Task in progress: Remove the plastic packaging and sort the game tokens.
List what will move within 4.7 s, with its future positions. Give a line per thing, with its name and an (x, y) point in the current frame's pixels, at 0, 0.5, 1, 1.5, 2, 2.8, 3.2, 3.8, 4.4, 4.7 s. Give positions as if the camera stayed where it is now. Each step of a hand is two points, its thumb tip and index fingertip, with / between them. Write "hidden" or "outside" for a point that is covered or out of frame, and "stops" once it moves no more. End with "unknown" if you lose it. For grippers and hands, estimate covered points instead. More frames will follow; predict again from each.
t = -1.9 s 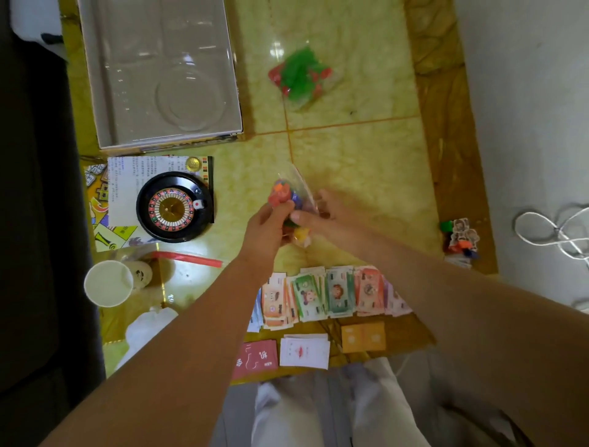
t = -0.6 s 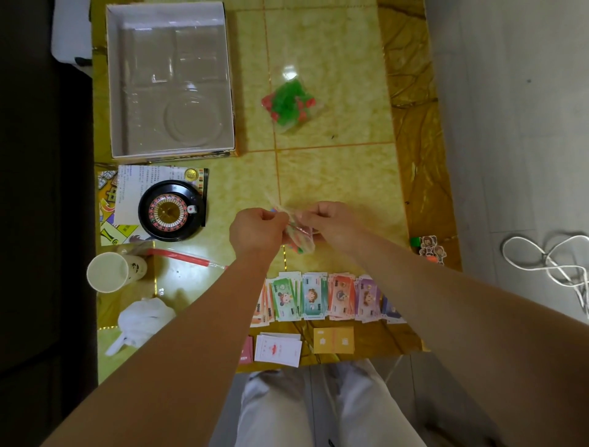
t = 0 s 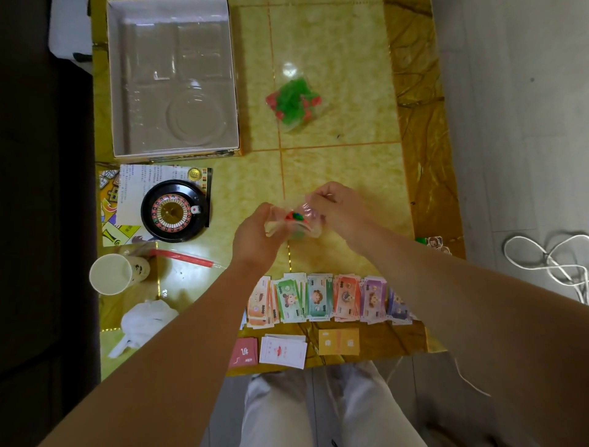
clear plastic zip bag: (295, 219) (285, 216) (261, 225) (263, 230) (280, 226) (290, 219) (296, 203) (316, 199) (334, 216) (370, 196)
left hand: (293, 224)/(283, 216) (260, 216)/(266, 217) (238, 241)/(233, 243) (243, 244)/(230, 243) (261, 246)/(264, 240) (279, 241)/(281, 234) (292, 220)/(265, 186) (284, 221)/(285, 225) (314, 230)/(316, 234) (341, 225)/(338, 229)
right hand: (307, 195)/(309, 200) (302, 226)/(293, 227) (276, 226)/(291, 218) (276, 238)/(291, 227) (299, 224)/(314, 220) (309, 210)/(317, 208) (312, 211)/(317, 206) (341, 188)/(354, 183) (375, 191)/(383, 198) (360, 225)/(363, 226)

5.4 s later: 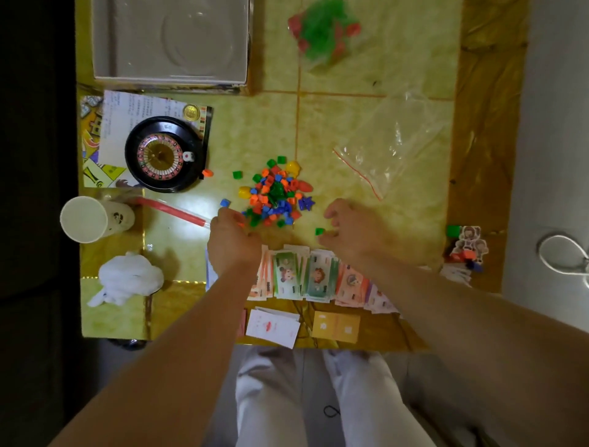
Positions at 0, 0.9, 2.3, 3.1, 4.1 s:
bunch of small green tokens: (271, 184) (246, 190) (251, 179) (253, 172) (266, 152)
left hand: (247, 232)/(241, 219) (236, 223)/(236, 212) (251, 204)/(241, 196) (224, 193)/(228, 205) (248, 177)/(256, 162)
right hand: (320, 236)/(326, 217) (281, 224)/(281, 211) (301, 194)/(300, 198) (289, 186)/(290, 190) (293, 146)/(291, 152)

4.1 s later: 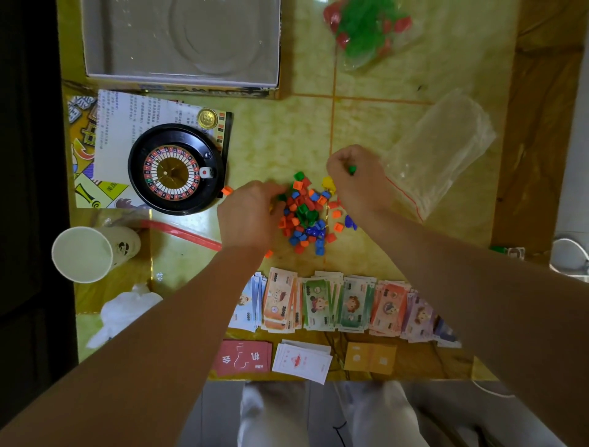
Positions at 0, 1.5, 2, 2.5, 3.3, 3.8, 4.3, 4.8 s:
bunch of small green tokens: (318, 177) (322, 165) (286, 202) (302, 188) (323, 218) (377, 237) (450, 250) (452, 254)
left hand: (277, 196)/(285, 177) (295, 167)/(286, 183) (244, 190)/(248, 203) (236, 187)/(250, 186) (284, 200)/(277, 229) (363, 229)/(362, 252) (428, 254)/(430, 246) (432, 254)/(436, 236)
right hand: (331, 160)/(328, 167) (345, 149)/(342, 155) (308, 204)/(302, 193) (343, 169)/(335, 188) (365, 221)/(358, 233) (399, 236)/(386, 244) (462, 255)/(453, 250) (468, 262)/(457, 243)

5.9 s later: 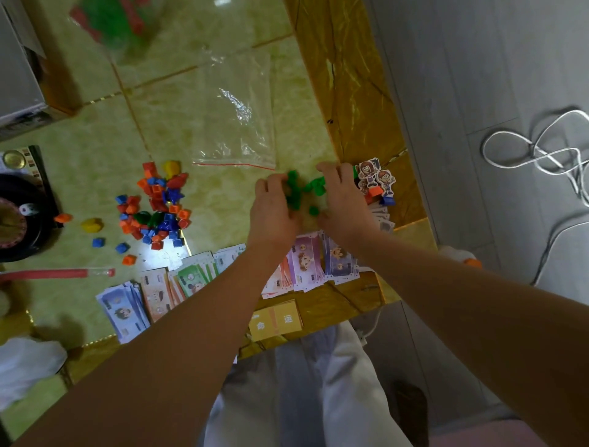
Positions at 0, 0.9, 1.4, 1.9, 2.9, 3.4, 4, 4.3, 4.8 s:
clear plastic zip bag: (237, 111) (237, 111) (231, 107) (207, 32) stops
bunch of small green tokens: (305, 191) (308, 186) (316, 182) stops
bunch of small blue tokens: (154, 229) (154, 229) (154, 229) (154, 229) (162, 226) (160, 226) (181, 226) (178, 226) (178, 214)
left hand: (289, 208)/(284, 176) (291, 197)/(297, 173) (212, 221)/(220, 209) (168, 217)/(176, 207) (157, 228)/(152, 216) (135, 235)/(133, 224) (165, 225)/(164, 209) (161, 219)/(159, 217) (181, 233)/(175, 225)
right hand: (327, 212)/(318, 168) (312, 199)/(305, 167) (242, 191)/(238, 173) (206, 151)/(199, 124) (169, 234)/(167, 223) (176, 232)/(172, 223) (186, 234)/(186, 215) (187, 229)/(192, 221) (201, 187)/(201, 196)

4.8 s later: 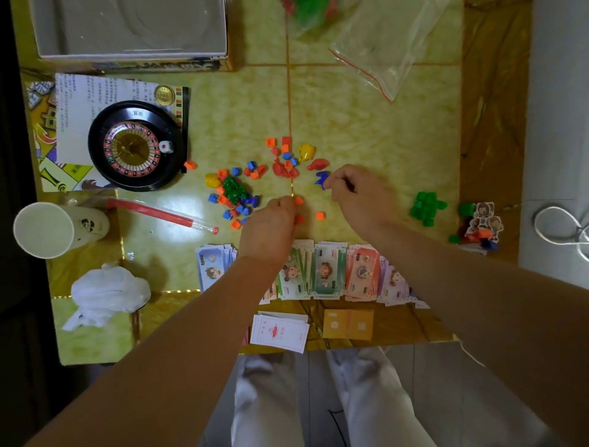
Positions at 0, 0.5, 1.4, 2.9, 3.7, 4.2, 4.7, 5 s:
bunch of small blue tokens: (294, 195) (287, 165) (253, 186) (250, 201) (252, 206) (270, 199) (229, 208) (243, 213)
left hand: (292, 214)/(285, 205) (241, 170)/(255, 176) (197, 140)/(208, 164) (183, 156)/(186, 171) (218, 195)/(203, 191) (216, 203)/(205, 197) (181, 205)/(189, 211) (189, 199)/(190, 219)
right hand: (334, 178)/(327, 186) (292, 160)/(295, 151) (279, 149)/(292, 146) (255, 178)/(249, 179) (248, 212)/(253, 207) (275, 183)/(267, 198) (246, 210)/(251, 219) (243, 216)/(243, 210)

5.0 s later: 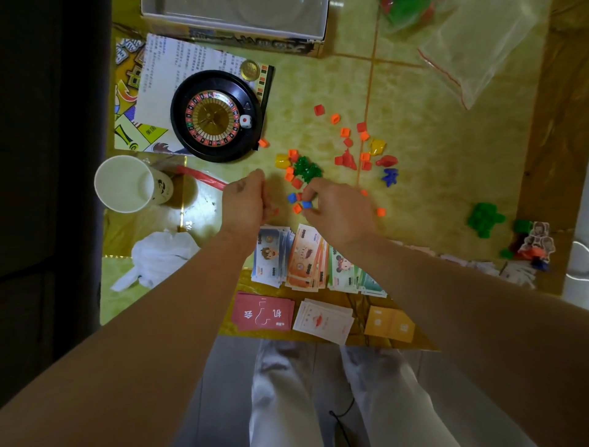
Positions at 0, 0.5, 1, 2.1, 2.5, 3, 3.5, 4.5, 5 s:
bunch of small blue tokens: (294, 200) (304, 193) (313, 190) (314, 180) (328, 177) (408, 198) (436, 193) (432, 197) (430, 195)
left hand: (260, 176)/(262, 195) (292, 196)/(290, 190) (276, 173)/(279, 202) (308, 175)/(314, 184) (305, 174)/(304, 176) (386, 186)/(390, 193) (403, 205)/(413, 193) (395, 217)/(408, 186) (401, 206)/(412, 180)
right hand: (307, 201)/(307, 195) (316, 199)/(323, 192) (326, 183)/(330, 188) (316, 180)/(317, 172) (355, 175)/(355, 184) (425, 204)/(419, 215) (446, 202)/(436, 192) (457, 216)/(443, 185) (454, 215)/(445, 182)

